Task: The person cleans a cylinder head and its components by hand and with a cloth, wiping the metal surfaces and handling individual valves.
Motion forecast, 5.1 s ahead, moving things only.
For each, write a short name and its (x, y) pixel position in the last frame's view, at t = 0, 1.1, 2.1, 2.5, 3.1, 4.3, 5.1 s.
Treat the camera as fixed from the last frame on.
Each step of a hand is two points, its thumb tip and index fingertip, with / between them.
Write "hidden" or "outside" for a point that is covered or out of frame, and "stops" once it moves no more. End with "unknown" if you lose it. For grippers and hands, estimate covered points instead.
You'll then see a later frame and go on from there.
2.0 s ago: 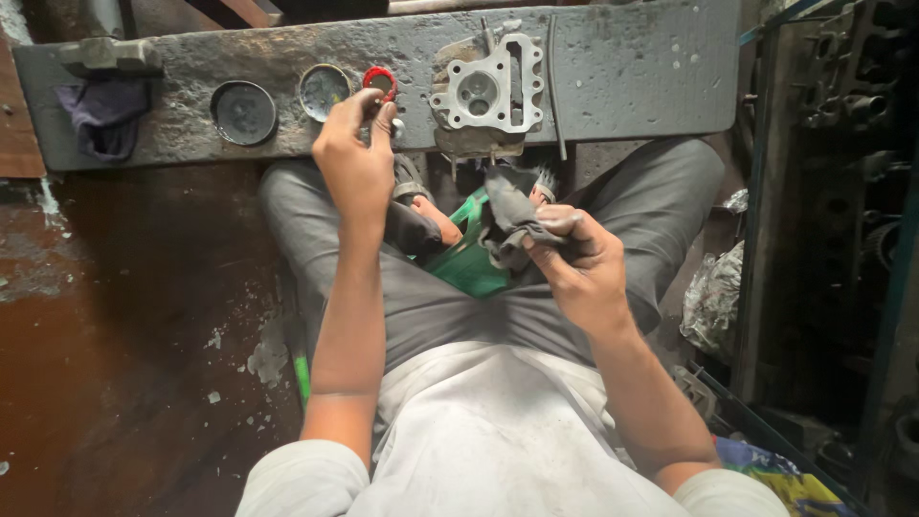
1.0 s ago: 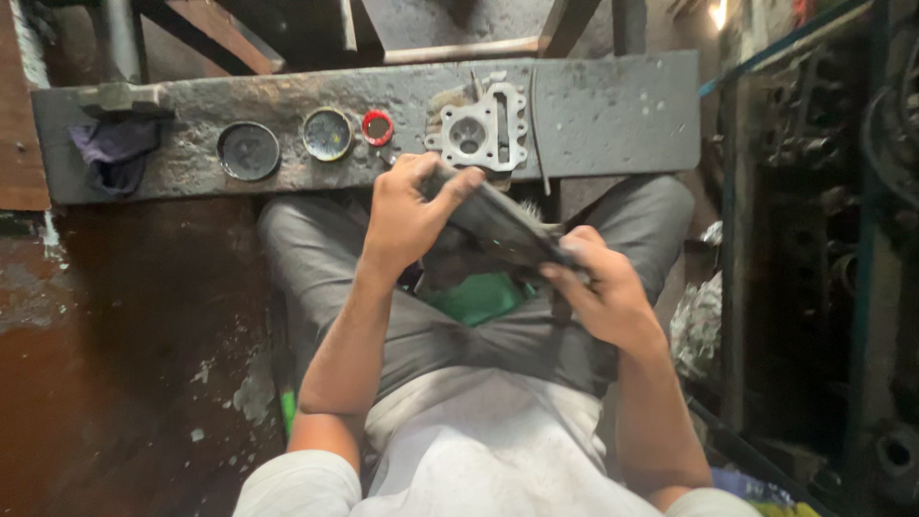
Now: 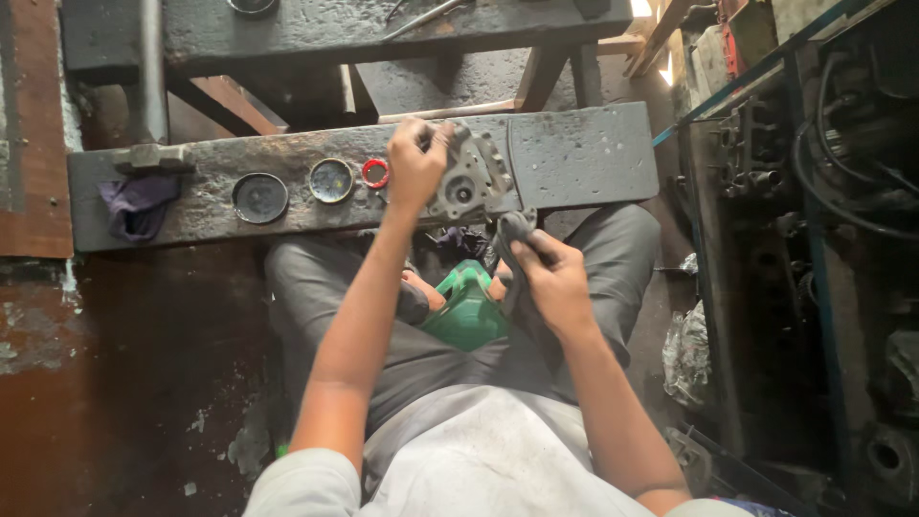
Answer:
grey cloth rag: (514, 251) (453, 227) (466, 285) (445, 299) (461, 209) (465, 207) (480, 234)
metal cylinder head: (468, 172) (459, 172) (448, 185) (448, 185) (467, 175) stops
left hand: (449, 124)/(438, 140) (452, 148)/(442, 154) (478, 257)/(463, 241) (364, 204)/(373, 221) (491, 140)/(477, 139) (491, 143)/(478, 144) (491, 135)/(476, 135)
right hand: (516, 247)/(506, 243) (472, 216)/(467, 219) (471, 310)/(462, 271) (487, 324)/(479, 314) (469, 236)/(471, 234) (473, 236)/(481, 239) (479, 224)/(471, 225)

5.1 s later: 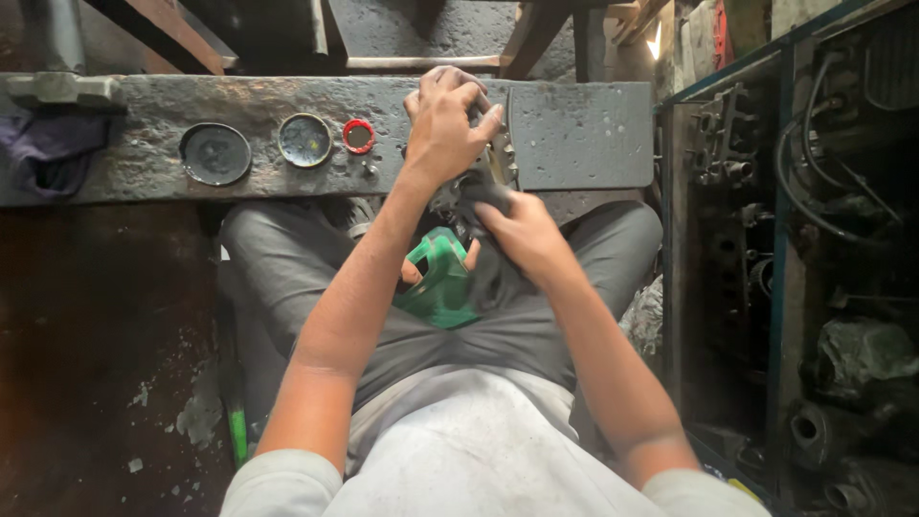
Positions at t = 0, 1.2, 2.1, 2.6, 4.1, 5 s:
grey cloth rag: (485, 230) (543, 205) (591, 156) (592, 168) stops
metal cylinder head: (471, 151) (467, 151) (466, 175) (460, 158) (497, 457) (489, 480)
left hand: (502, 115)/(484, 112) (497, 116)/(482, 114) (447, 146)/(440, 137) (443, 121)/(436, 108) (353, 476)/(335, 412) outside
right hand: (479, 213)/(470, 213) (467, 212)/(471, 211) (564, 147)/(603, 128) (447, 221)/(482, 190) outside/(619, 416) (564, 442)/(559, 367)

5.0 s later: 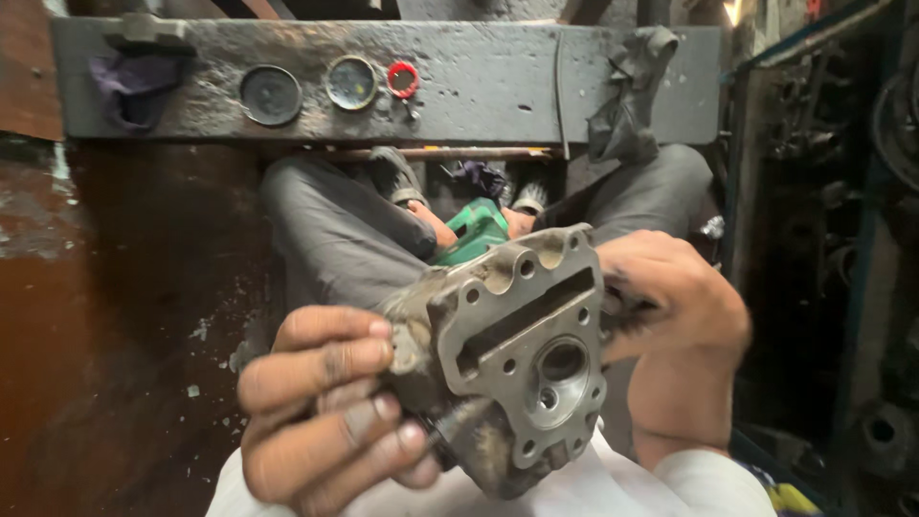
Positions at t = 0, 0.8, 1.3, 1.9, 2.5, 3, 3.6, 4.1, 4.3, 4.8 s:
grey cloth rag: (629, 98) (629, 98) (629, 98) (629, 98) (629, 98) (629, 98) (629, 98) (629, 98) (629, 98) (637, 140)
metal cylinder head: (503, 356) (505, 355) (481, 327) (486, 315) (497, 315) (490, 240) (515, 162) (518, 92) (525, 92) (516, 95)
left hand: (456, 466)/(421, 416) (496, 347)/(472, 333) (396, 272)/(373, 255) (353, 311)/(359, 273) (423, 374)/(409, 350) (362, 262)/(353, 219) (443, 116)/(428, 118) (508, 28)/(502, 31) (504, 33)/(503, 20) (553, 121)/(562, 106)
right hand: (581, 349)/(580, 271) (563, 383)/(542, 316) (550, 372)/(576, 295) (534, 383)/(559, 311) (541, 319)/(562, 271) (562, 268)/(596, 269) (527, 254)/(563, 210) (486, 171)/(528, 161) (572, 151)/(587, 144) (646, 146)/(650, 152)

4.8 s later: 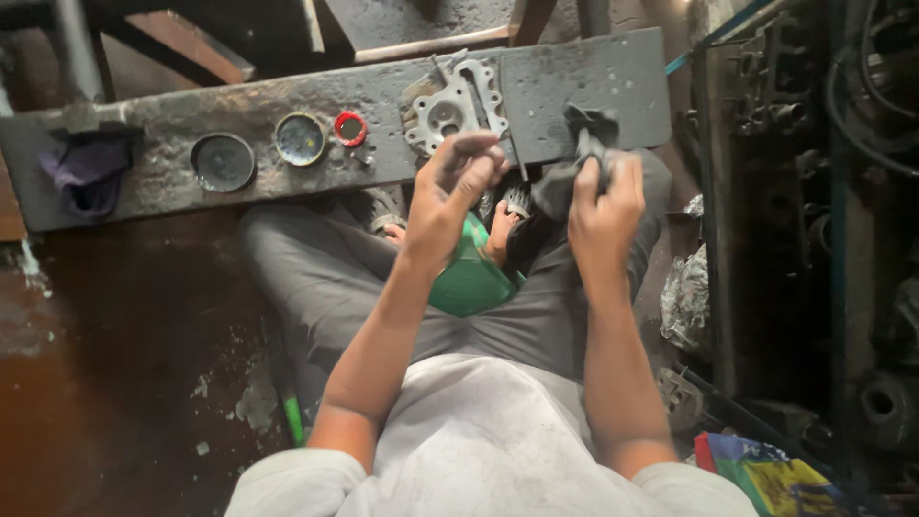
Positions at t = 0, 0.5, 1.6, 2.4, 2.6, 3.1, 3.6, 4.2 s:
grey cloth rag: (579, 161) (464, 261) (485, 250) (493, 258) (568, 208) (579, 135) (589, 131) (590, 144)
small steel engine valve: (363, 157) (363, 157) (427, 235) (452, 247) (438, 275) hidden hidden hidden
left hand: (483, 163)/(493, 144) (470, 210)/(484, 151) (403, 228)/(410, 223) (451, 238)/(429, 227) (437, 257)/(442, 247) (453, 232)/(461, 240) (462, 221)/(465, 241) (463, 225)/(469, 237)
right hand: (589, 167)/(595, 171) (500, 252)/(497, 196) (493, 244)/(495, 205) (509, 229)/(503, 213) (603, 168)/(599, 172) (586, 111)/(597, 121) (590, 109)/(602, 107) (565, 124)/(601, 113)

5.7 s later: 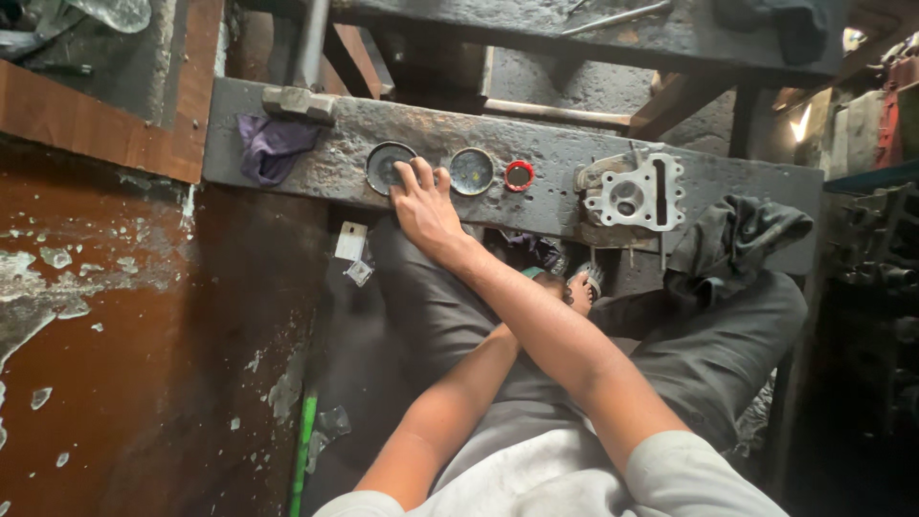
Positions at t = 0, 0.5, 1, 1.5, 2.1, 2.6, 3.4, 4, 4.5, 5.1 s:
grey cloth rag: (729, 244) (729, 244) (732, 249) (830, 293) (830, 293) (830, 293) (830, 293) (759, 256) (752, 248) (811, 287)
small steel engine valve: hidden hidden hidden (588, 318) (743, 418) (701, 394) (689, 385) (705, 365) (697, 354) (709, 365)
left hand: (589, 289)/(586, 293) (570, 303)/(569, 288) (568, 302)/(563, 286) (592, 303)/(597, 292) (739, 393)/(722, 368) (727, 396)/(722, 372) (716, 382)/(705, 363) (688, 344)/(690, 325) (682, 338)/(683, 319) (701, 345)/(685, 329)
right hand: (402, 205)/(398, 186) (609, 262)/(635, 248) (746, 254)/(790, 241) (774, 324)/(772, 278) (713, 408)/(732, 371) (698, 407)/(698, 378) (692, 402)/(700, 378) (750, 247)/(757, 248) (756, 248)/(781, 247) (692, 354)/(701, 322)

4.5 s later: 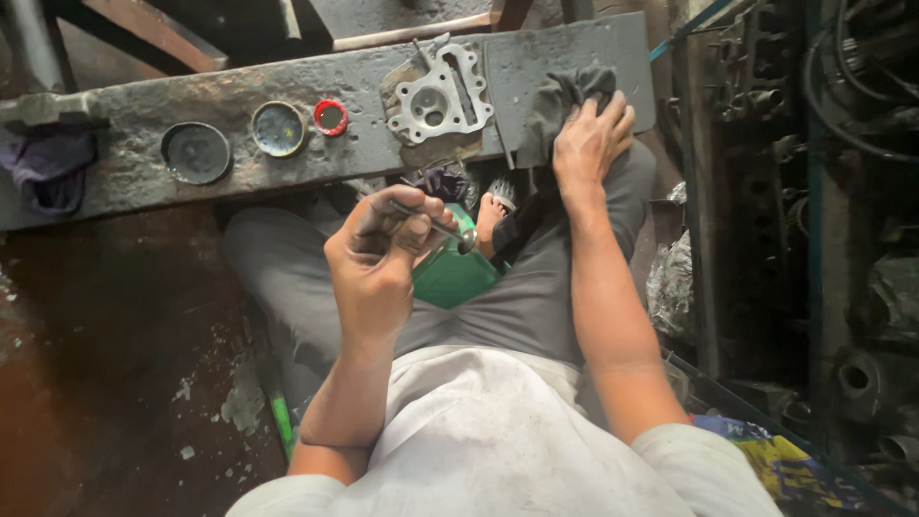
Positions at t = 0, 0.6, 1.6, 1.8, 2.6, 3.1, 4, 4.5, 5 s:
grey cloth rag: (560, 112) (540, 127) (540, 127) (540, 127) (540, 127) (562, 119) (543, 112) stops
small steel engine valve: (445, 230) (445, 236) (452, 244) (452, 248) (445, 227) (411, 211) (458, 233) (448, 226) (455, 214)
left hand: (424, 219)/(420, 200) (430, 218)/(412, 209) (438, 235)/(421, 223) (442, 234)/(424, 224) (437, 221)/(410, 209) (412, 210)/(381, 203) (429, 219)/(429, 206) (437, 221)/(420, 206) (436, 220)/(439, 209)
right hand: (573, 110)/(593, 102) (481, 232)/(477, 198) (479, 260)/(479, 238) (480, 261)/(479, 239) (489, 234)/(491, 209) (579, 114)/(590, 111) (474, 238)/(461, 223) (477, 237)/(478, 222) (477, 220)/(476, 180)

